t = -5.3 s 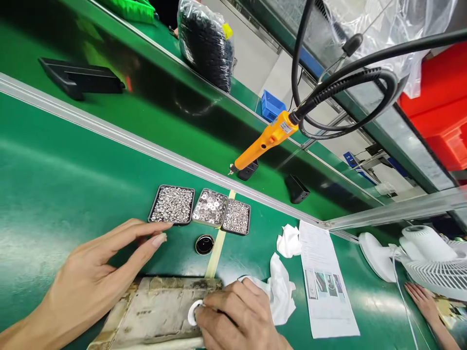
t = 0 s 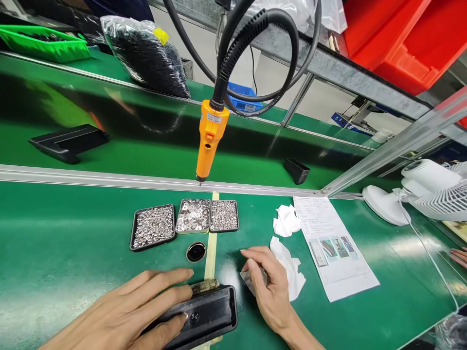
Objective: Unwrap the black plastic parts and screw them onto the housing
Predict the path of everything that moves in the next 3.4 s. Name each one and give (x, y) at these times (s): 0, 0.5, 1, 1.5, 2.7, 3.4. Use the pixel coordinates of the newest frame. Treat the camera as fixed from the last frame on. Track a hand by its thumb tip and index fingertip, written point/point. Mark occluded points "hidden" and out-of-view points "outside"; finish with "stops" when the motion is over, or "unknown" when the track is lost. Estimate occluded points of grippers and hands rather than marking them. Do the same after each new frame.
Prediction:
orange electric screwdriver: (209, 139) (209, 139) (209, 139) (209, 139) (219, 189) (199, 203)
small silver screw: hidden hidden hidden hidden (172, 267) (160, 270)
right hand: (252, 261)/(242, 254) (250, 260)/(240, 254) (251, 261)/(242, 253) (250, 236)/(240, 227) (190, 169)/(184, 195) (152, 195)/(163, 214)

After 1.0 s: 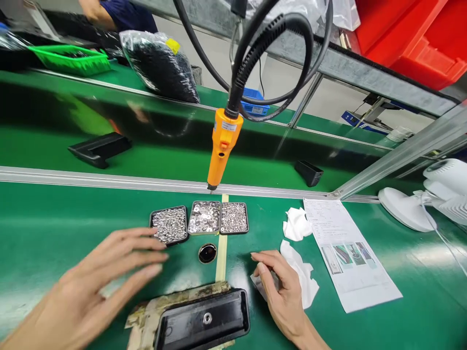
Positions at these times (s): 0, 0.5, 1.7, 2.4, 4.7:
orange electric screwdriver: (223, 148) (223, 148) (239, 194) (219, 207) (228, 212)
small silver screw: hidden hidden (184, 268) (174, 270) (149, 262)
left hand: (150, 263)/(160, 247) (177, 225)/(174, 227) (182, 272)/(178, 271) (175, 270)/(177, 271) (179, 341)/(181, 287)
right hand: (262, 265)/(252, 256) (261, 240)/(251, 230) (207, 174)/(200, 199) (171, 199)/(179, 217) (201, 198)/(198, 208)

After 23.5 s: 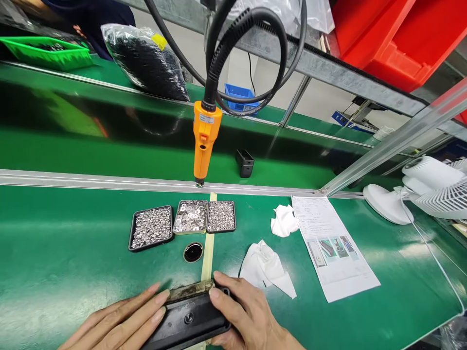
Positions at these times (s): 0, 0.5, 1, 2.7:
black plastic housing: (188, 319) (197, 303) (193, 305) (185, 322)

